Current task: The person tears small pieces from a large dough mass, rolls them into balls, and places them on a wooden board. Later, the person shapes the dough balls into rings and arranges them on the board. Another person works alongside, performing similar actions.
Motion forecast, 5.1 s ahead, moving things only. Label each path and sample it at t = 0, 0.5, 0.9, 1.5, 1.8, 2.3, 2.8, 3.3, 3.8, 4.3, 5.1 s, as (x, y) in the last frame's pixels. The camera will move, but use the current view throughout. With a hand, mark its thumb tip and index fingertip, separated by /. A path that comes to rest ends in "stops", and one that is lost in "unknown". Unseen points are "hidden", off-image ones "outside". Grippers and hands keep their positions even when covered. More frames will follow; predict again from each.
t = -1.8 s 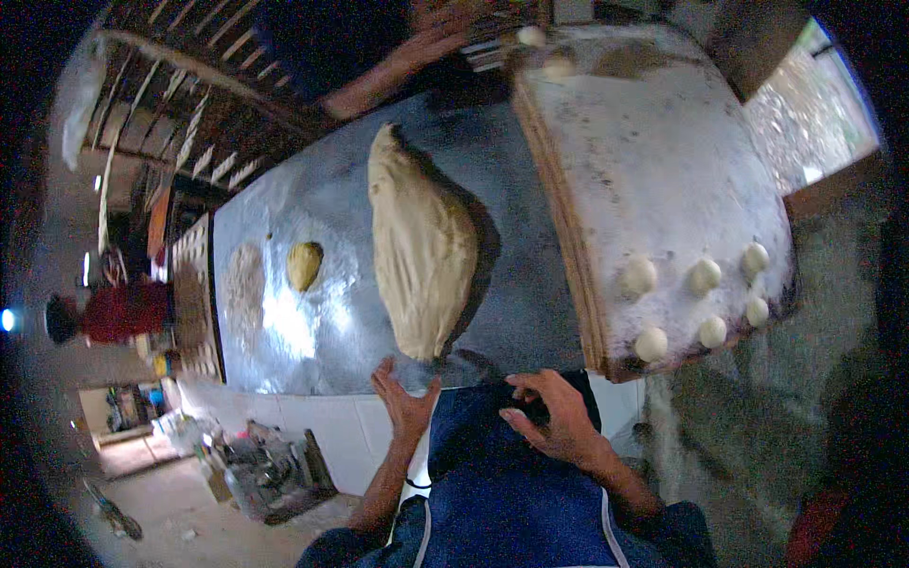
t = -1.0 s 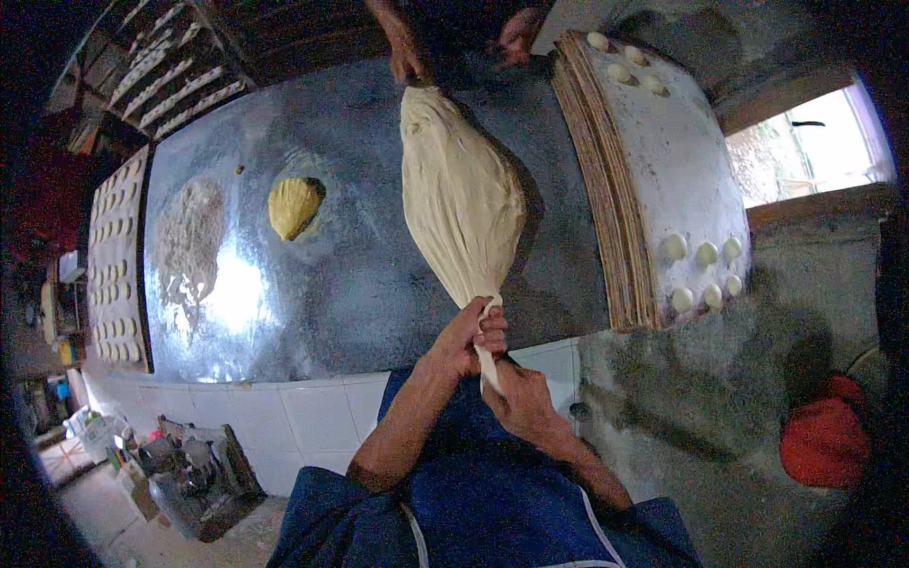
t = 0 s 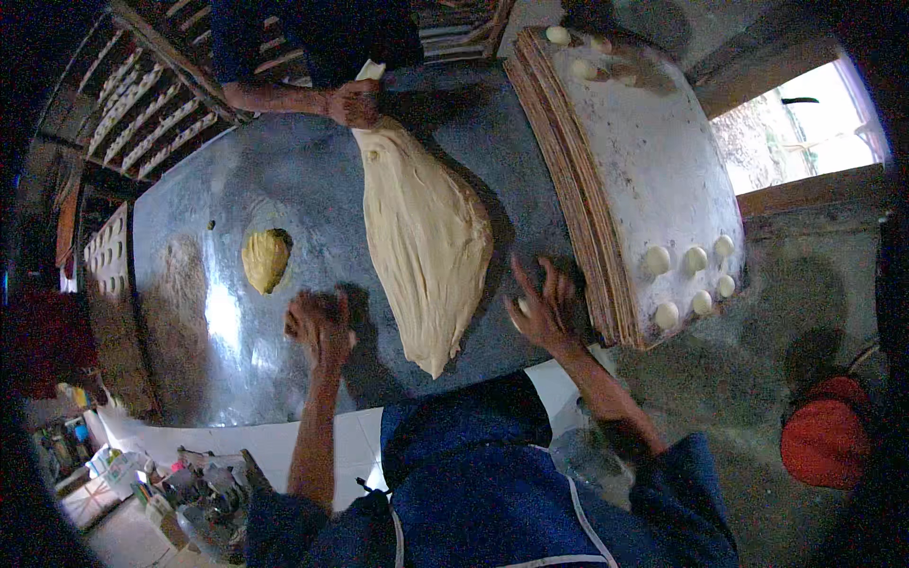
small dough ball: (523, 305) (498, 325) (517, 339) (514, 333) (510, 335) (637, 306) (746, 272) stops
small dough ball: (345, 338) (371, 339) (366, 358) (362, 358) (329, 358) (742, 232) (742, 241) stops
small dough ball: hidden hidden hidden hidden hidden hidden hidden hidden (469, 361) (518, 504) (526, 346)
left hand: (344, 321)/(327, 314) (381, 335)/(365, 330) (371, 338)/(361, 339) (359, 345)/(346, 340) (333, 350)/(323, 344) (714, 242)/(753, 215) (669, 273)/(677, 241) (426, 381)/(438, 382) (444, 375)/(468, 393) (476, 321)/(485, 334) (376, 377)/(365, 358)
right hand: (506, 307)/(515, 279) (485, 322)/(502, 303) (503, 327)/(516, 305) (501, 316)/(510, 305) (514, 308)/(523, 303) (676, 328)/(706, 299) (708, 309)/(741, 298) (433, 363)/(432, 324) (466, 344)/(455, 364) (484, 480)/(479, 458) (512, 347)/(512, 326)

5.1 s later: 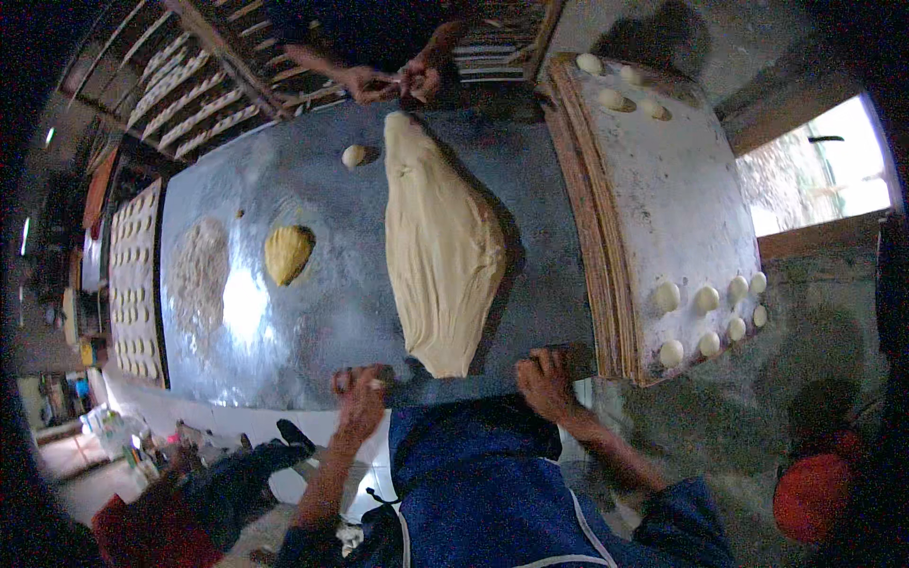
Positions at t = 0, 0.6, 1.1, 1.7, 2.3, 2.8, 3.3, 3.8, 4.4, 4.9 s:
small dough ball: (531, 369) (540, 348) (546, 332) (546, 338) (669, 236) stops
small dough ball: (376, 383) (379, 339) (331, 335) (338, 363) (655, 186) stops
small dough ball: hidden hidden hidden hidden hidden hidden (477, 387) (377, 361) (503, 309) (536, 361)
small dough ball: hidden hidden hidden hidden hidden hidden hidden hidden (359, 310) (377, 348)
left hand: (380, 379)/(372, 359) (380, 328)/(366, 325) (350, 319)/(337, 311) (342, 361)/(345, 350) (629, 206)/(645, 156) (435, 361)/(420, 335) (457, 336)/(471, 348) (448, 406)/(440, 403) (367, 307)/(353, 304) (384, 329)/(372, 324)
right hand: (517, 369)/(520, 348) (498, 340)/(517, 322) (521, 329)/(534, 315) (525, 340)/(537, 329) (653, 253)/(718, 213) (491, 379)/(486, 367) (465, 399)/(476, 392) (366, 367)/(365, 350) (497, 323)/(508, 304) (523, 348)/(533, 329)

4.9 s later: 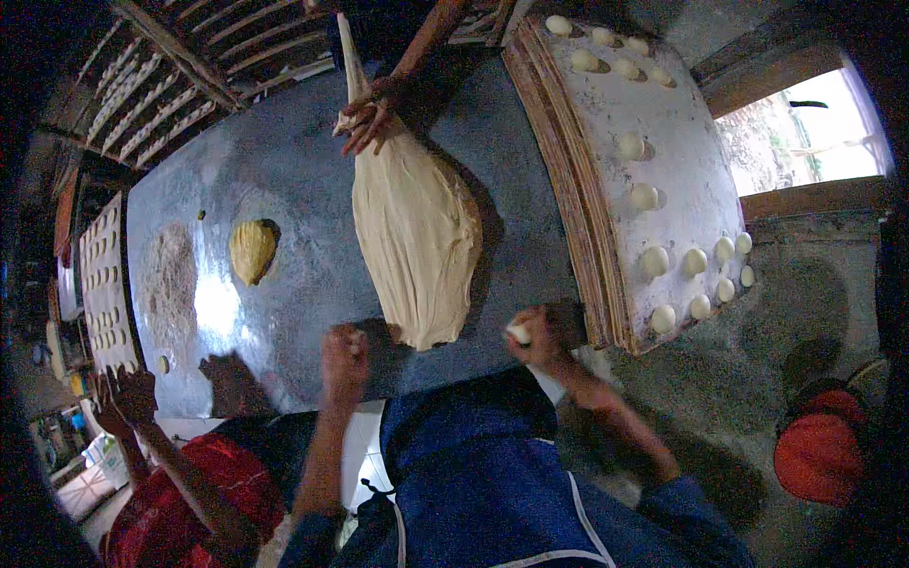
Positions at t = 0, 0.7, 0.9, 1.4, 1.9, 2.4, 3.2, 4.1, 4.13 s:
large dough mass: (416, 234) (416, 234) (416, 234) (416, 234) (416, 234) (419, 213) (420, 210) (415, 224) (415, 224)
small dough ball: (520, 334) (526, 300) (514, 324) (661, 258) (690, 209) stops
small dough ball: (355, 341) (318, 341) (344, 346) (667, 149) (672, 156) stops
small dough ball: hidden hidden hidden hidden hidden hidden (379, 345) (520, 328) (529, 307)
left hand: (360, 320)/(346, 316) (341, 336)/(329, 330) (348, 341)/(343, 336) (652, 169)/(686, 131) (489, 332)/(463, 301) (464, 387)/(445, 356) (453, 363)/(452, 356) (361, 327)/(346, 317) (345, 322)/(332, 312)
right hand: (505, 322)/(513, 301) (504, 302)/(514, 293) (502, 308)/(513, 300) (639, 262)/(668, 241) (623, 334)/(654, 296) (445, 325)/(444, 338) (377, 356)/(375, 350) (498, 310)/(512, 287) (507, 303)/(520, 281)

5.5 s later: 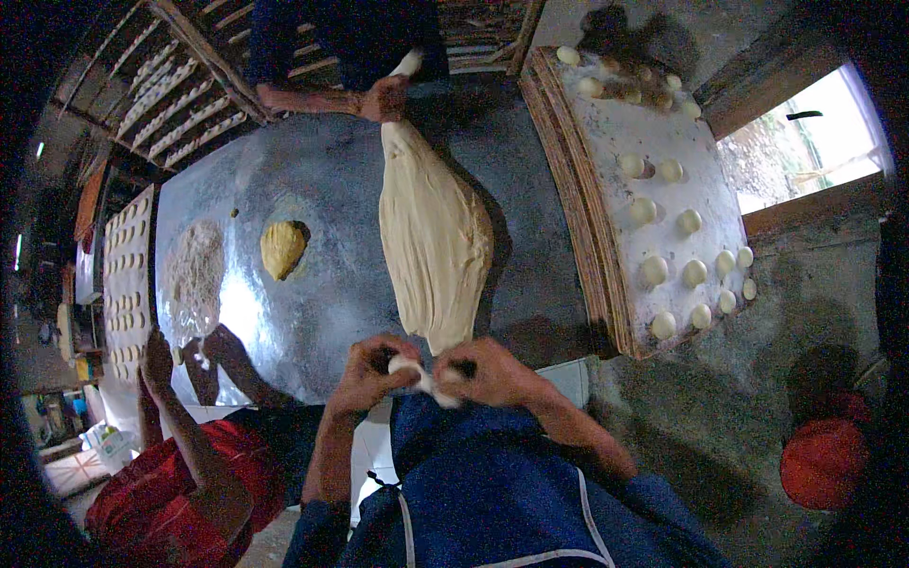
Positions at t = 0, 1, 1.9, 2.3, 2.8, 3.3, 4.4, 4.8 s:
small dough ball: (446, 393) (533, 308) (542, 331) (629, 280) (717, 221) stops
small dough ball: (403, 369) (337, 329) (604, 220) (708, 180) (699, 173) stops
small dough ball: hidden hidden hidden hidden hidden hidden (380, 383) (371, 355)
left hand: (419, 376)/(415, 359) (350, 322)/(341, 315) (613, 214)/(657, 191) (698, 188)/(725, 156) (407, 349)/(368, 317) (430, 392)/(423, 365) (395, 380)/(394, 371) (391, 328)/(379, 321)
right hand: (439, 389)/(439, 375) (518, 312)/(531, 292) (532, 356)/(534, 325) (711, 232)/(762, 211) (538, 382)/(508, 386) (426, 336)/(423, 338) (483, 356)/(488, 342) (483, 336)/(497, 319)

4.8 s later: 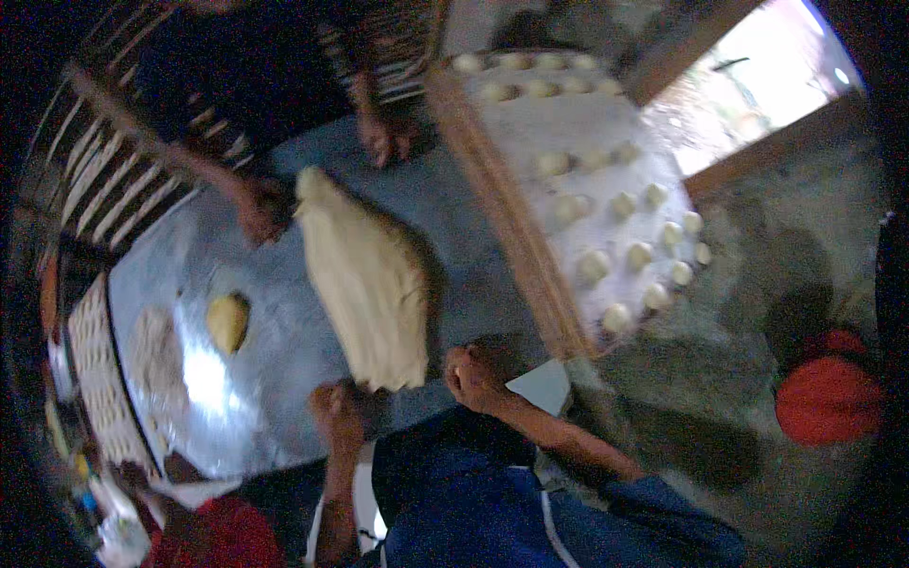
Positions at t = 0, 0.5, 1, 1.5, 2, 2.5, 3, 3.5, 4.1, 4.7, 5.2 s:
small dough ball: (457, 372) (467, 312) (454, 363) (458, 336) (474, 368) (582, 278) (677, 184) (677, 184) (677, 184) hidden hidden
small dough ball: (338, 403) (289, 368) (324, 402) (312, 391) (432, 287) (661, 155) (659, 148) (659, 148) (659, 148) hidden hidden
small dough ball: hidden hidden hidden hidden hidden hidden hidden hidden hidden (442, 391) (371, 396)
left hand: (351, 373)/(338, 369) (294, 360)/(280, 359) (338, 365)/(324, 362) (321, 380)/(306, 376) (430, 316)/(453, 293) (644, 165)/(672, 131) (305, 263)/(271, 240) (339, 365)/(325, 323) (395, 379)/(408, 389) (415, 359)/(441, 367) (418, 395)/(415, 386)
right hand: (441, 362)/(451, 344) (451, 322)/(463, 309) (438, 351)/(448, 344) (456, 337)/(464, 331) (480, 389)/(483, 375) (671, 193)/(718, 179) (494, 372)/(460, 376) (377, 371)/(350, 358) (423, 382)/(414, 356) (434, 405)/(449, 406) (367, 407)/(365, 399)

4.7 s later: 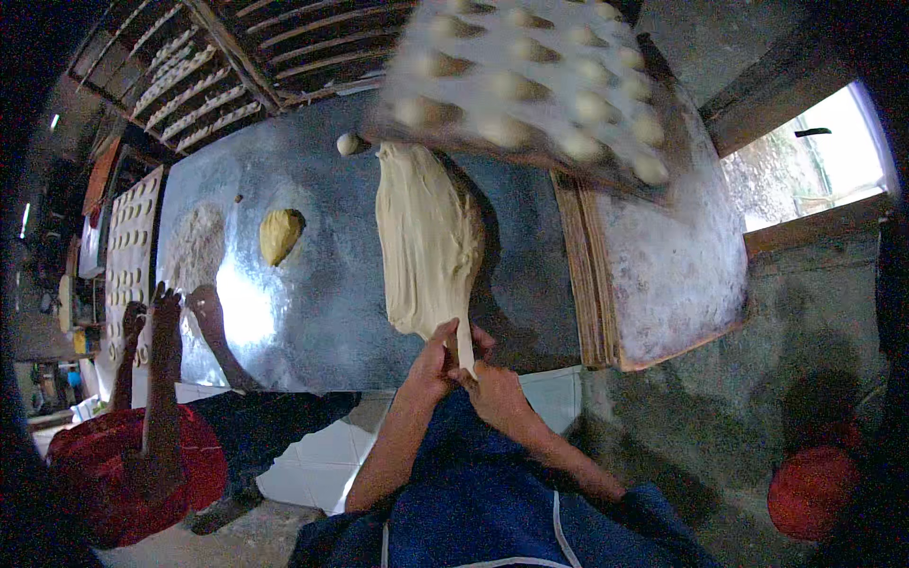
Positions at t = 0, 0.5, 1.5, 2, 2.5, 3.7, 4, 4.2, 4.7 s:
small dough ball: (467, 362) (397, 346) (494, 299) (534, 339) (498, 344) (520, 338) (525, 347) (488, 346) (601, 353)
small dough ball: hidden hidden (349, 311) (341, 330) (338, 338) (333, 336) (335, 345) (333, 341) (628, 267)
left hand: (450, 324)/(473, 339) (441, 363)/(440, 353) (362, 310)/(349, 308) (353, 314)/(341, 308) (344, 334)/(338, 326) (347, 321)/(337, 316) (355, 341)/(344, 335) (338, 333)/(331, 325) (614, 293)/(652, 249)
right hand: (455, 373)/(468, 380) (390, 356)/(389, 348) (488, 306)/(499, 289) (508, 332)/(520, 314) (498, 333)/(509, 318) (500, 321)/(510, 305) (509, 323)/(519, 315) (498, 330)/(508, 320) (597, 360)/(638, 326)

